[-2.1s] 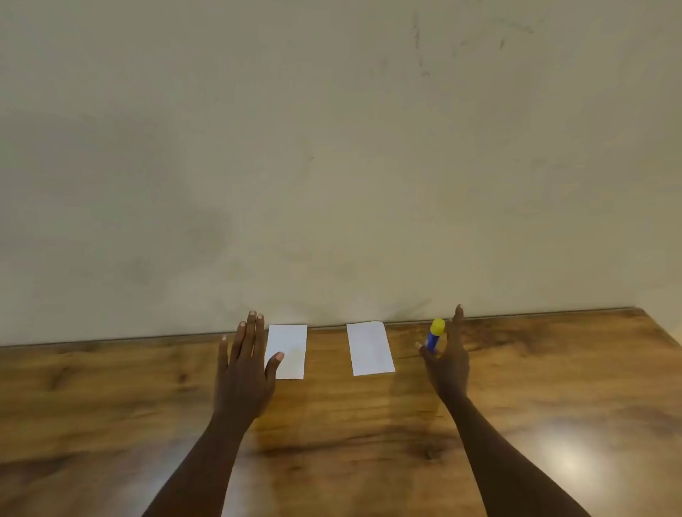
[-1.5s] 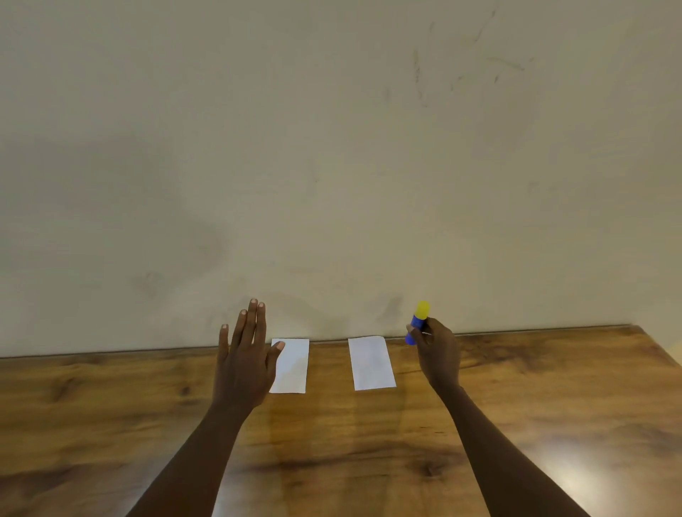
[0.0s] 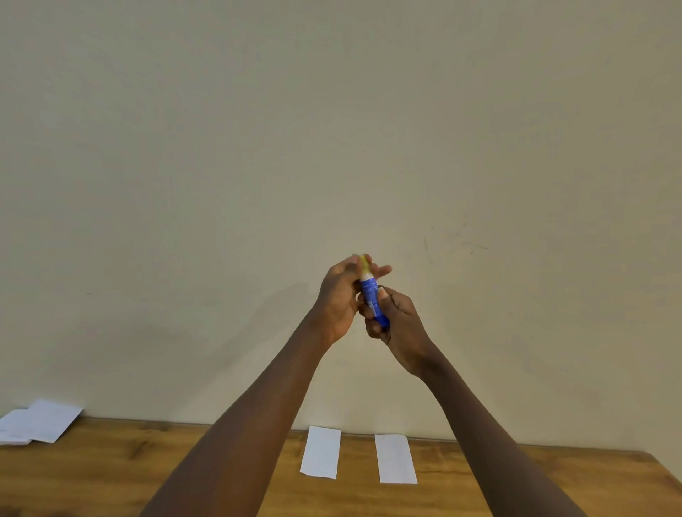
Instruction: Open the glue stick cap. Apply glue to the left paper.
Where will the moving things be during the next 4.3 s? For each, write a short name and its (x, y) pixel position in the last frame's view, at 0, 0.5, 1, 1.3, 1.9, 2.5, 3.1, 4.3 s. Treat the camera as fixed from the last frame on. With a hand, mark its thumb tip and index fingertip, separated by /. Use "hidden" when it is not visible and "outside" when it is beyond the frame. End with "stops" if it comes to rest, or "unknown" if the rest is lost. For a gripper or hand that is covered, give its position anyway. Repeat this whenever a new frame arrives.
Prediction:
blue glue stick: (373, 300) (375, 284) (369, 270) (369, 270) (366, 262) (364, 262) (361, 274) (362, 268)
yellow glue stick cap: (362, 263) (351, 272) (332, 262) (332, 263) (328, 262) (331, 260) (327, 271) (331, 267)
left hand: (357, 251)/(370, 257) (374, 265)/(370, 268) (368, 258)/(349, 267) (365, 255)/(345, 268) (362, 251)/(341, 268) (362, 252)/(343, 270) (354, 262)/(341, 277) (359, 258)/(344, 275)
right hand: (377, 290)/(358, 305) (381, 281)/(365, 277) (363, 291)/(379, 276) (390, 280)/(380, 269) (378, 279)/(376, 274) (375, 276)/(355, 294) (379, 278)/(356, 298) (371, 288)/(364, 297)

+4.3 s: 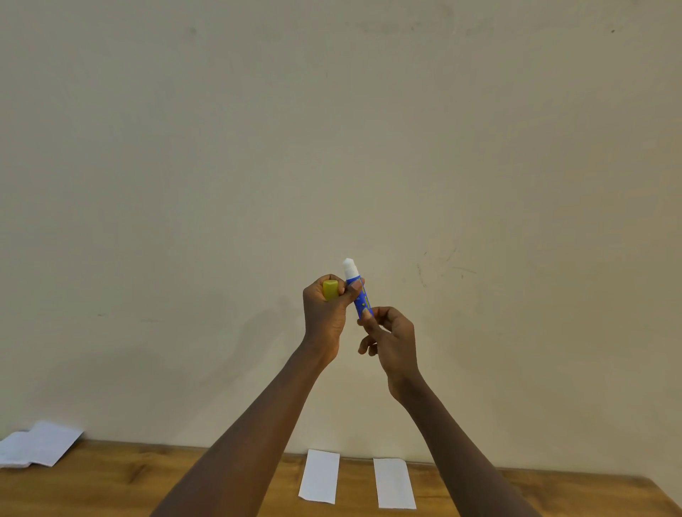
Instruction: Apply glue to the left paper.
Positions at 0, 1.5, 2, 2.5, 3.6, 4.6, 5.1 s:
blue glue stick: (358, 290) (357, 329) (344, 424) (322, 466) (346, 503) (328, 516) (335, 514)
yellow glue stick cap: (330, 289) (332, 328) (322, 424) (294, 472) outside stops
white paper slip: (320, 476) (320, 476) (320, 476) (320, 476) outside outside outside
left hand: (356, 282)/(342, 297) (356, 326)/(347, 337) (340, 420)/(335, 427) (306, 467)/(299, 463) outside outside/(296, 514) outside/(296, 513)
right hand: (367, 308)/(360, 317) (366, 339)/(363, 324) (337, 430)/(338, 409) (306, 486)/(309, 474) (334, 516)/(342, 490) outside/(317, 516) (318, 516)/(323, 513)

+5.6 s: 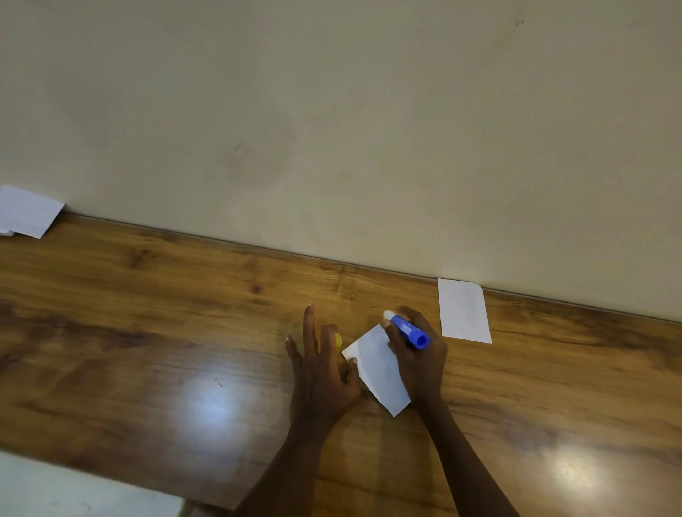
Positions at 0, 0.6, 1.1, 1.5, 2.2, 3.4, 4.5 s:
blue glue stick: (407, 329) (394, 355) (369, 334) (370, 338) (421, 314) (416, 323) (371, 330)
white paper slip: (382, 369) (372, 356) (378, 357) (380, 352) (381, 349) (381, 335) (382, 367)
left hand: (350, 365)/(337, 334) (359, 360)/(337, 329) (365, 361)/(339, 330) (364, 364)/(338, 329) (360, 366)/(336, 330) (366, 354)/(340, 328) (366, 368)/(340, 327)
right hand: (389, 325)/(401, 313) (384, 375)/(369, 345) (357, 329)/(355, 325) (351, 340)/(355, 343) (400, 311)/(403, 312) (395, 338)/(409, 305) (353, 332)/(358, 341)

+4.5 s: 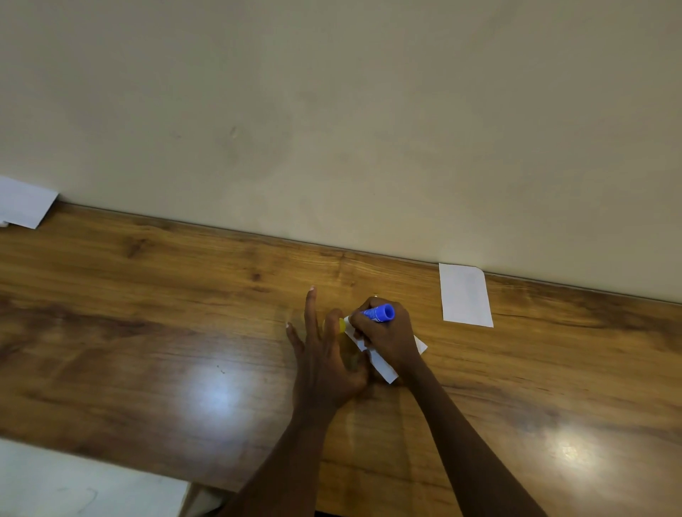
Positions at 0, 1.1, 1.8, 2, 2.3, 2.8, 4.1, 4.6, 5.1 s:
blue glue stick: (373, 316) (415, 341) (428, 315) (416, 317) (387, 333) (375, 332) (432, 311) (404, 347) (427, 337)
white paper slip: (384, 352) (382, 337) (388, 347) (386, 345) (388, 348) (387, 346) (386, 346) (380, 345) (387, 345)
right hand: (355, 318)/(359, 327) (382, 344)/(409, 318) (403, 336)/(414, 299) (393, 330)/(407, 299) (370, 328)/(370, 334) (358, 335)/(359, 335) (411, 300)/(415, 291) (379, 349)/(392, 317) (404, 334)/(414, 311)

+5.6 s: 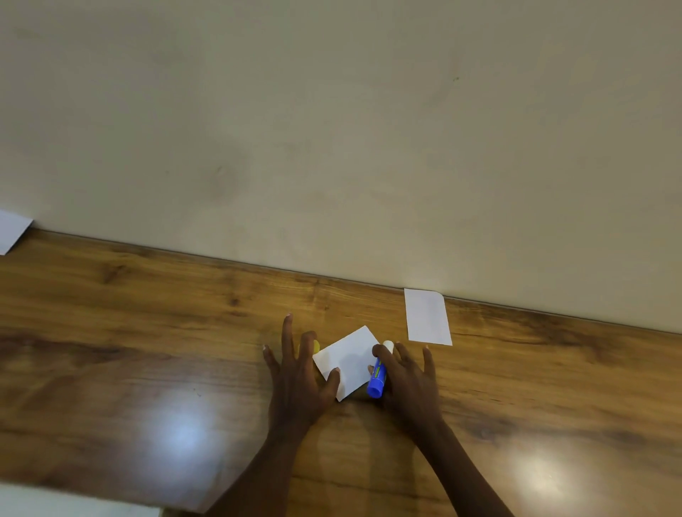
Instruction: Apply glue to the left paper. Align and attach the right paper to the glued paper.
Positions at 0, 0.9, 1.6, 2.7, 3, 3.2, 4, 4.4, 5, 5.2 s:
blue glue stick: (380, 371) (400, 351) (404, 345) (398, 376) (414, 373) (458, 375) (586, 392) (579, 393) stops
yellow glue stick cap: (315, 346) (316, 346) (317, 346) (315, 348) (312, 351) (313, 346) (518, 379) (512, 383) stops
white paper slip: (351, 362) (350, 359) (354, 360) (359, 382) stops
left hand: (335, 371)/(315, 340) (339, 374)/(316, 341) (340, 376)/(317, 342) (332, 355)/(316, 341) (320, 353)/(313, 348) (326, 342)/(317, 336) (524, 381)/(516, 366) (517, 392)/(514, 363) (417, 331)/(413, 310) (420, 336)/(416, 316)
right hand: (368, 377)/(373, 342) (373, 352)/(396, 333) (385, 344)/(395, 328) (378, 366)/(395, 354) (387, 382)/(409, 351) (426, 372)/(444, 352) (561, 390)/(596, 372) (557, 404)/(588, 371) (454, 330)/(465, 328) (436, 323)/(457, 325)

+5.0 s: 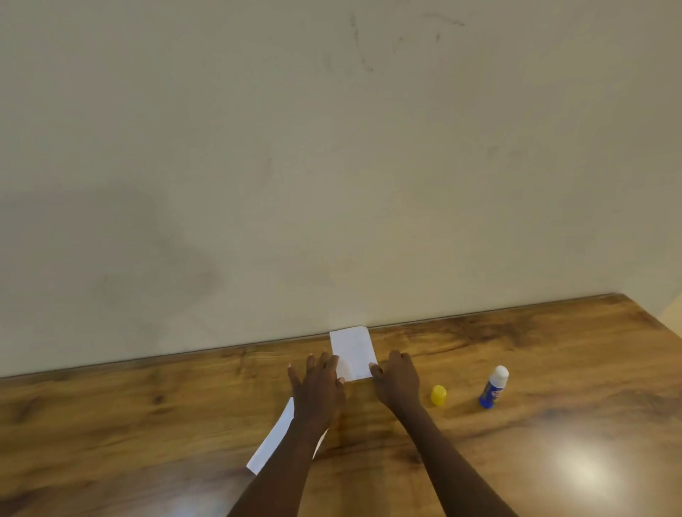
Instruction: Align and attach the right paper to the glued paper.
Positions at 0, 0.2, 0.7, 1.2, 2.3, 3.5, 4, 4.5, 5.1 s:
white paper slip: (279, 438) (279, 438) (279, 438) (291, 444) (321, 452) (319, 454) (320, 456) (317, 451) (317, 450)
white paper slip with a rounded corner: (354, 353) (352, 353) (346, 346) (381, 349) (333, 410) (324, 434) (322, 436) stops
left hand: (342, 372)/(338, 351) (346, 376)/(342, 356) (345, 379)/(341, 357) (291, 475)/(252, 442) (300, 469)/(286, 431) (271, 438)/(265, 418) (279, 438)/(272, 419) (286, 444)/(276, 426) (285, 438)/(289, 418)
right hand: (374, 360)/(388, 353) (360, 358)/(383, 352) (342, 354)/(362, 342) (385, 352)/(388, 345) (333, 392)/(328, 381) (326, 417)/(329, 403) (321, 419)/(326, 404) (320, 420)/(328, 405) (329, 435)/(293, 417)

